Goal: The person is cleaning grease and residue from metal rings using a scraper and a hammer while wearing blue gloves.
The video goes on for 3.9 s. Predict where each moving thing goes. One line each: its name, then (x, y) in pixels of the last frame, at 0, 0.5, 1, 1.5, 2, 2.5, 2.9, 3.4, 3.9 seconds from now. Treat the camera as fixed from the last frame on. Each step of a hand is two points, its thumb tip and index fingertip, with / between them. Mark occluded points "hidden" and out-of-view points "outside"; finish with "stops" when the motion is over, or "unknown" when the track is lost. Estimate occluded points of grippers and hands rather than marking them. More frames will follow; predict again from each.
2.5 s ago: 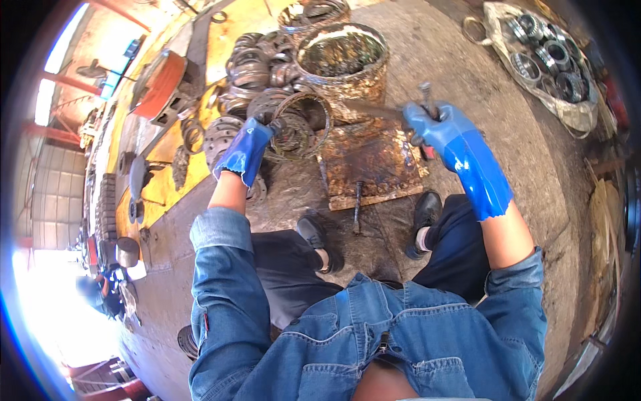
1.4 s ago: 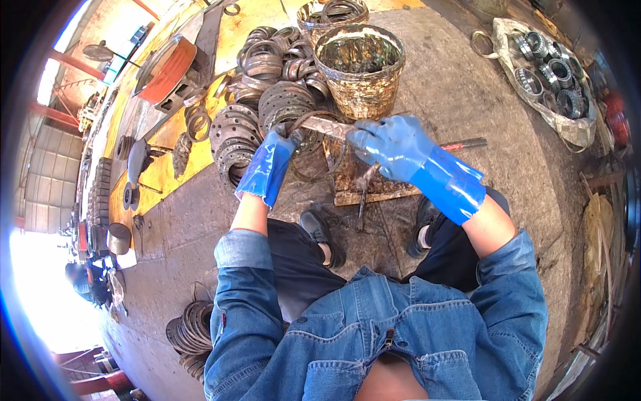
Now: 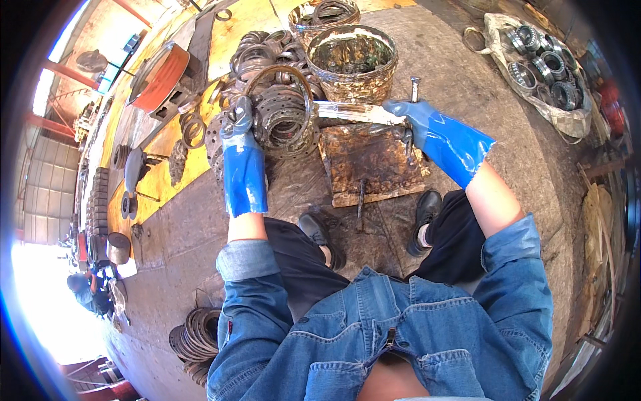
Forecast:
greasy metal ring: (277, 108) (270, 94) (261, 97) (254, 102) (266, 114) (292, 121) (289, 115) (293, 104) (281, 104)
long flat scraper: (361, 113) (352, 120) (326, 146) (362, 74) (367, 100) (335, 92) (342, 117) (324, 146) (358, 91)
steel punch: (413, 112) (403, 134) (368, 182) (398, 102) (391, 100) (375, 100) (392, 127) (364, 174) (414, 123)
left hand: (246, 111)/(254, 114) (244, 113)/(251, 113) (239, 105)/(246, 105) (230, 99)/(239, 97) (248, 99)/(254, 96) (278, 101)/(276, 97) (269, 100)/(268, 93) (264, 97)/(265, 94) (243, 106)/(248, 102)
right hand: (387, 100)/(384, 106) (380, 112)/(376, 121) (359, 145)/(341, 158) (384, 78)/(376, 83) (393, 108)/(383, 91) (359, 108)/(352, 97) (365, 117)/(365, 121) (351, 142)/(342, 150) (395, 99)/(385, 101)

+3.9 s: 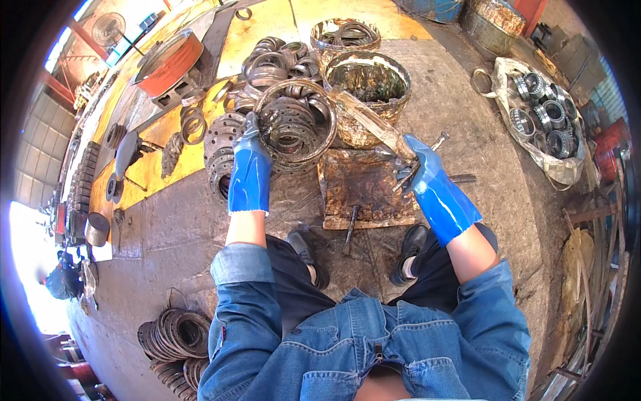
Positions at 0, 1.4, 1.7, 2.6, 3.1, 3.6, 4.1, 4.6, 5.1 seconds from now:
greasy metal ring: (294, 120) (293, 130) (305, 126) (345, 119) (337, 130) (319, 141) (321, 134) (317, 134) (305, 119)
long flat scraper: (373, 122) (374, 106) (384, 132) (358, 131) (352, 145) (351, 145) (338, 137) (365, 119) (364, 133)
steel punch: (421, 161) (397, 104) (420, 128) (397, 161) (385, 158) (391, 179) (380, 162) (405, 151) (393, 167)
left hand: (257, 115)/(262, 111) (273, 114)/(276, 108) (276, 112)/(277, 107) (298, 116)/(297, 105) (335, 112)/(326, 104) (304, 132)/(301, 121) (307, 128)/(305, 120) (301, 129)/(299, 120) (273, 119)/(275, 116)
right hand: (407, 136)/(396, 136) (388, 120)/(389, 110) (408, 135)/(410, 130) (390, 134)/(377, 137) (373, 149)/(369, 158) (375, 176)/(368, 161) (358, 161)/(350, 153) (385, 136)/(377, 136) (390, 143)/(379, 146)

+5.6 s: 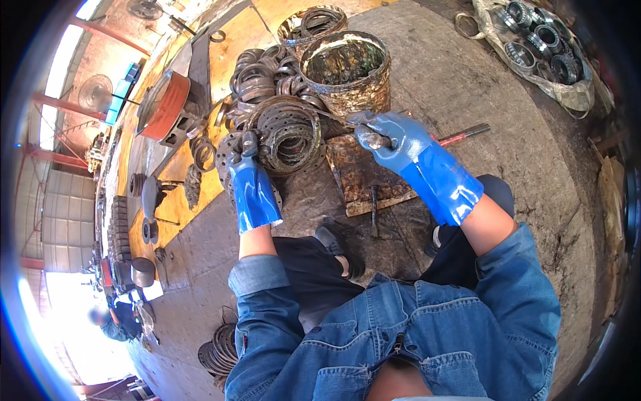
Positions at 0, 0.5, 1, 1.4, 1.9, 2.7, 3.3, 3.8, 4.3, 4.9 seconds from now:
greasy metal ring: (284, 135) (281, 137) (267, 133) (263, 130) (271, 119) (267, 116) (267, 123) (286, 122) (260, 127) (274, 119)
long flat scraper: (335, 117) (342, 118) (346, 126) (343, 132) (347, 133) (359, 84) (365, 109) (339, 135) (325, 117) (354, 104)
steel punch: (379, 140) (393, 116) (402, 116) (397, 132) (399, 139) (397, 90) (397, 105) (391, 142) (393, 129) (394, 90)
left hand: (252, 136)/(253, 133) (240, 132)/(247, 132) (230, 135)/(237, 134) (228, 133)/(236, 130) (233, 127)/(240, 127) (236, 122)/(239, 117) (249, 115)/(251, 110) (258, 117)/(261, 111) (235, 125)/(239, 121) (237, 122)/(247, 116)
right hand: (371, 141)/(357, 122) (368, 119)/(371, 123) (371, 112)/(371, 119) (367, 117)/(361, 125) (370, 125)/(365, 133) (375, 86)/(374, 90) (390, 112)/(390, 110) (365, 128)/(361, 131) (367, 107)/(359, 119) (376, 99)/(381, 100)

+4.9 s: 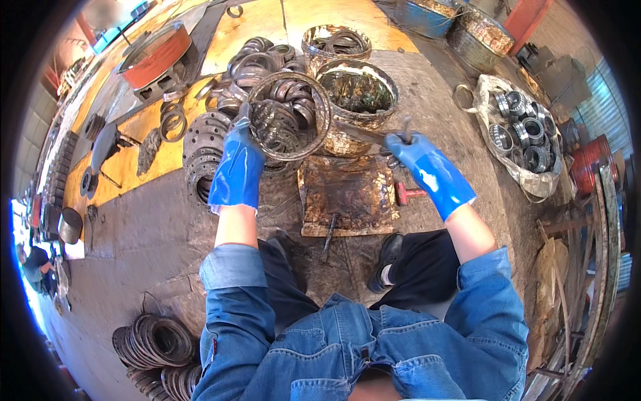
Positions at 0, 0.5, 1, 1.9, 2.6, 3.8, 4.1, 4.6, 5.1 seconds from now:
greasy metal ring: (288, 115) (317, 141) (363, 135) (316, 117) (302, 104) (288, 111) (294, 122) (296, 148) (292, 169)
long flat scraper: (365, 134) (346, 128) (363, 127) (353, 155) (340, 154) (343, 144) (348, 141) (360, 151) (359, 165)
steel punch: (406, 136) (407, 166) (399, 170) (404, 179) (402, 174) (355, 175) (361, 183) (391, 191) (405, 205)
left hand: (252, 102)/(261, 100) (289, 139)/(291, 142) (355, 150)/(351, 140) (289, 129)/(286, 120) (279, 118)/(275, 107) (278, 124)/(269, 115) (276, 131)/(272, 119) (262, 156)/(263, 144) (247, 185)/(258, 164)
right hand: (388, 139)/(389, 140) (392, 139)/(382, 146) (395, 138)/(380, 141) (389, 155)/(379, 160) (384, 154)/(374, 157) (358, 182)/(360, 159) (371, 182)/(367, 158) (394, 191)/(376, 159) (400, 192)/(385, 175)

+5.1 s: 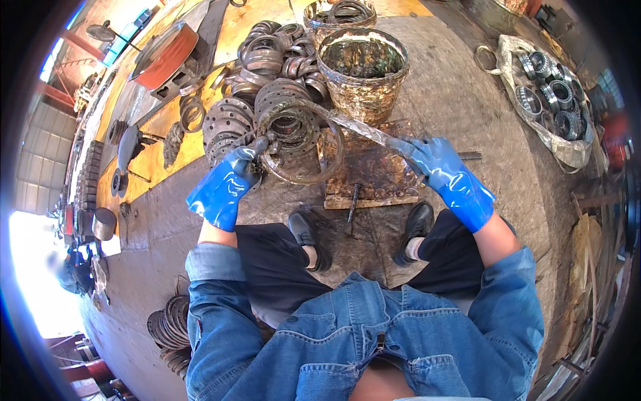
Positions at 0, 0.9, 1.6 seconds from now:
greasy metal ring: (301, 142) (311, 177) (324, 155)
long flat scraper: (365, 130) (361, 147) (377, 107)
steel punch: (419, 170) (427, 193) (398, 124)
left hand: (258, 162)/(266, 141) (268, 176)/(284, 157) (307, 147)/(306, 134)
right hand: (413, 157)/(392, 139) (416, 166)/(391, 156) (379, 121)/(374, 104)

